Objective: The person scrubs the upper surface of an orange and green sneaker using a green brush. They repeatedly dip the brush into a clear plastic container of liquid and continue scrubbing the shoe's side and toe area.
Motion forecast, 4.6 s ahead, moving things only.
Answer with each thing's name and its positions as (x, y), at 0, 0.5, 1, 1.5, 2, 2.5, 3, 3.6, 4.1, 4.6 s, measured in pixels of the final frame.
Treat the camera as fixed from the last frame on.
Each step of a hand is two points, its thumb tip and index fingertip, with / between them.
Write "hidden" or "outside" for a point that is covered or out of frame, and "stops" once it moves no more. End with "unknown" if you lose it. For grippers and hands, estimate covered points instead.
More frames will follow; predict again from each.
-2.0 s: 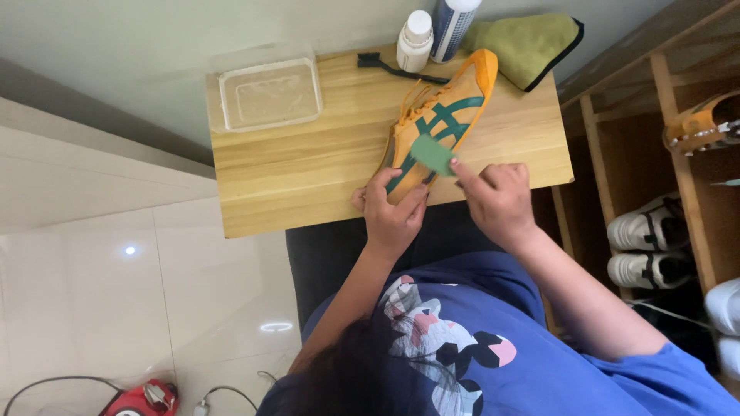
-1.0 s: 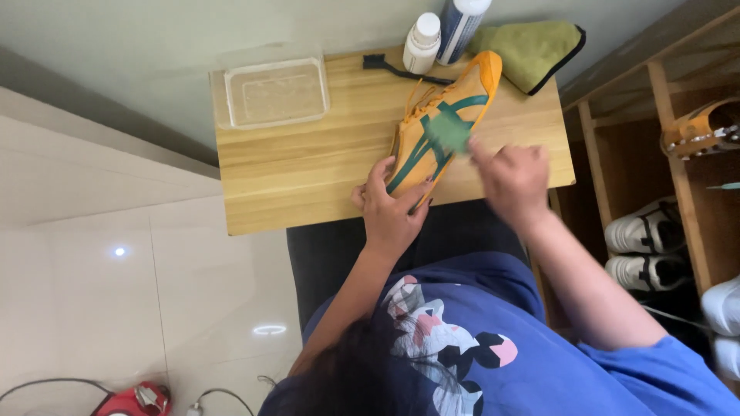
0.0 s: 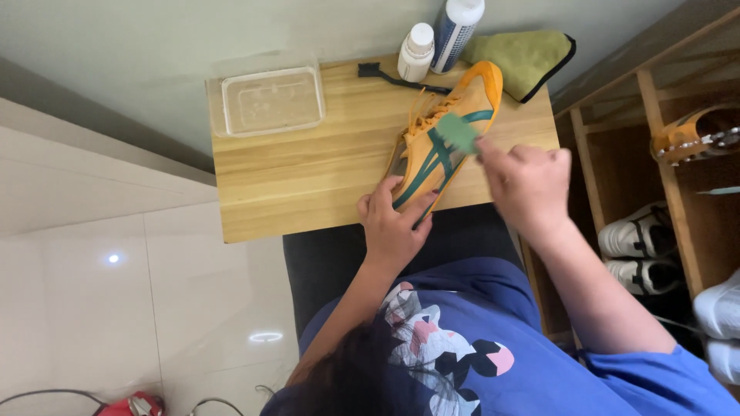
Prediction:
green scrub brush: (465, 139) (471, 133) (461, 141) (450, 149) (476, 132) (467, 146) (444, 175) (440, 184) (429, 190) (459, 175)
left hand: (429, 210)/(434, 195) (432, 207)/(438, 199) (432, 205)/(441, 199) (430, 205)/(436, 199) (426, 203)/(431, 194) (423, 204)/(424, 193) (424, 211)/(418, 192) (420, 210)/(389, 174) stops
right hand: (488, 158)/(483, 155) (493, 152)/(486, 145) (481, 165)/(473, 159) (469, 168)/(460, 161) (490, 156)/(486, 155) (481, 162)/(475, 150) (464, 186)/(455, 178) (457, 195)/(450, 189) (448, 199)/(440, 194) (473, 187)/(466, 180)

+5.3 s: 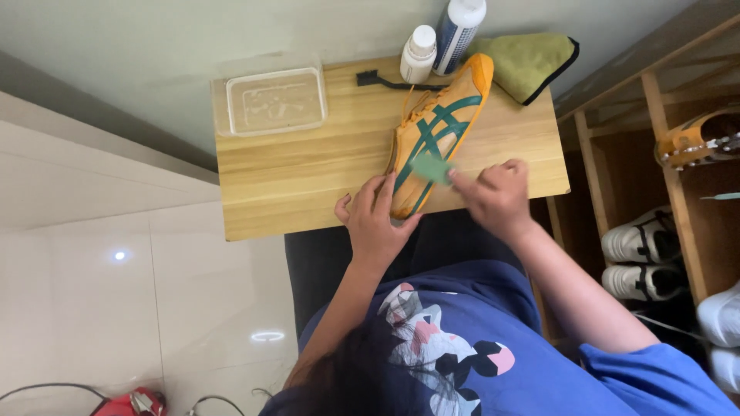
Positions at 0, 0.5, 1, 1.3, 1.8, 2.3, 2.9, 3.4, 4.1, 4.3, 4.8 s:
green scrub brush: (441, 173) (431, 187) (446, 166) (446, 166) (446, 166) (432, 186) (431, 189) (454, 155) (438, 178) (444, 160) (452, 148)
right hand: (461, 184)/(452, 177) (446, 197)/(439, 189) (459, 180)/(453, 169) (459, 180)/(452, 169) (457, 182)/(452, 168) (447, 199)/(440, 188) (449, 201)/(440, 193) (469, 177)/(463, 167) (459, 190)/(451, 181) (464, 179)/(457, 169) (469, 168)/(466, 159)

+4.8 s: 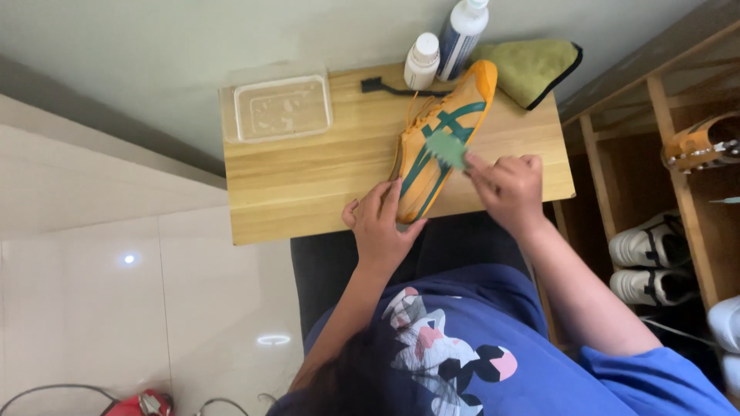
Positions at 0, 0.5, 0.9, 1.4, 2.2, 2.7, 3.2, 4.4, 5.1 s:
green scrub brush: (456, 154) (436, 187) (459, 167) (445, 176) (446, 180) (478, 153) (441, 187) (433, 205) (457, 180)
left hand: (424, 221)/(399, 179) (423, 220)/(398, 178) (424, 221)/(399, 179) (422, 220)/(399, 179) (423, 221)/(398, 178) (424, 221)/(398, 179) (424, 219)/(398, 179) (420, 218)/(384, 180) (419, 221)/(384, 182)
right hand: (472, 173)/(470, 165) (454, 199)/(451, 194) (472, 186)/(470, 173) (461, 193)/(457, 181) (461, 197)/(465, 195) (486, 171)/(487, 153) (457, 196)/(454, 189) (447, 214)/(453, 214) (468, 195)/(467, 182)

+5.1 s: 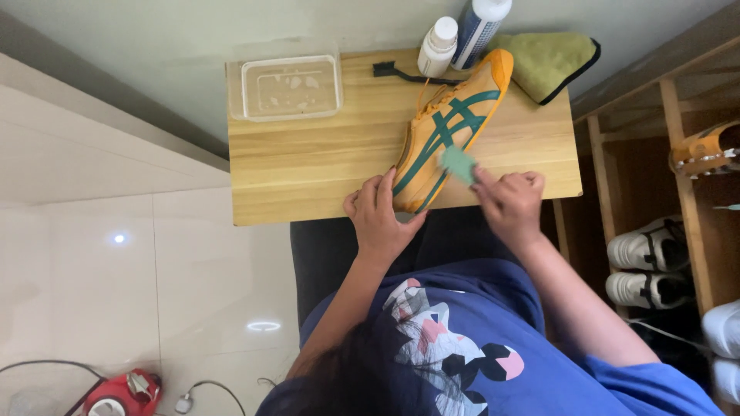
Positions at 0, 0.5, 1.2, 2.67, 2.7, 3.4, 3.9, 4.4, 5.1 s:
green scrub brush: (466, 171) (455, 202) (486, 164) (456, 178) (450, 187) (536, 134) (443, 179) (467, 159) (447, 180)
left hand: (425, 211)/(392, 168) (427, 209)/(394, 169) (425, 208)/(392, 169) (411, 213)/(386, 170) stops
right hand: (476, 186)/(476, 173) (468, 214)/(464, 204) (497, 175)/(504, 182) (472, 191)/(472, 183) (465, 199)/(462, 189) (538, 155)/(548, 138) (459, 194)/(458, 185) (481, 178)/(478, 164) (458, 195)/(458, 179)

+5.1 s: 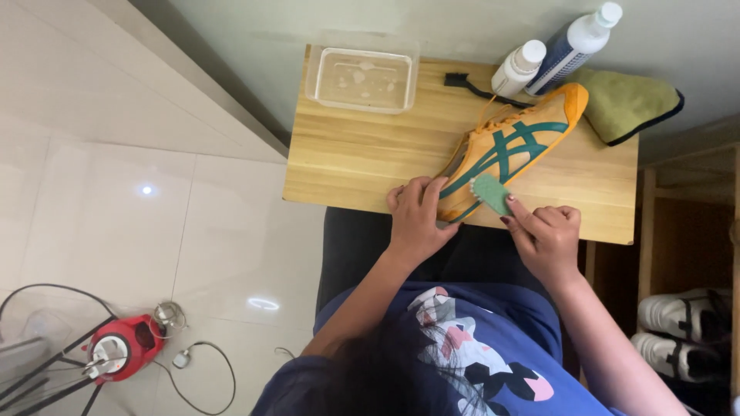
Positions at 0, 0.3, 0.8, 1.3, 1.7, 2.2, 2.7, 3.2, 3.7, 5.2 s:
green scrub brush: (498, 201) (494, 199) (539, 171) (495, 193) (520, 147) (420, 81) (383, 72) (400, 68) (367, 69) (406, 73)
right hand: (505, 218)/(510, 201) (503, 215)/(507, 204) (545, 191)/(550, 176) (509, 214)/(510, 198) (529, 165)/(532, 147) (440, 98)/(429, 84) (393, 83)/(398, 86) (407, 72)/(420, 76) (385, 84)/(371, 63) (436, 80)/(422, 64)

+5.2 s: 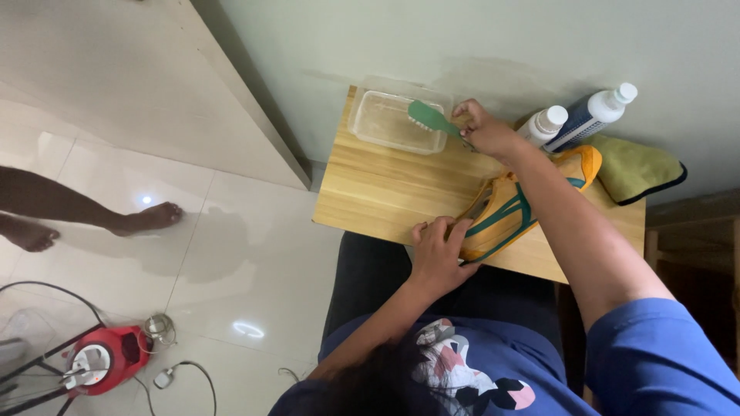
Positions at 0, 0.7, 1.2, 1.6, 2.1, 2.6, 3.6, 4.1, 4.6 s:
orange sneaker with green stripes: (524, 202) (529, 204) (528, 202) (543, 205) (542, 203) stops
green scrub brush: (439, 121) (437, 123) (517, 194) (535, 237) (538, 232) (546, 230) (545, 232) (551, 227) (522, 246)
left hand: (477, 261)/(469, 219) (478, 262)/(471, 221) (495, 265)/(466, 221) (500, 262)/(489, 213) (505, 260)/(488, 213) (502, 258)/(484, 211) stops
right hand: (466, 131)/(455, 115) (463, 135)/(453, 120) (539, 214)/(527, 191) (549, 262)/(551, 241) (549, 261)/(550, 245) (558, 259)/(560, 242) (553, 259)/(556, 240) (559, 253)/(564, 233) (533, 268)/(534, 251)

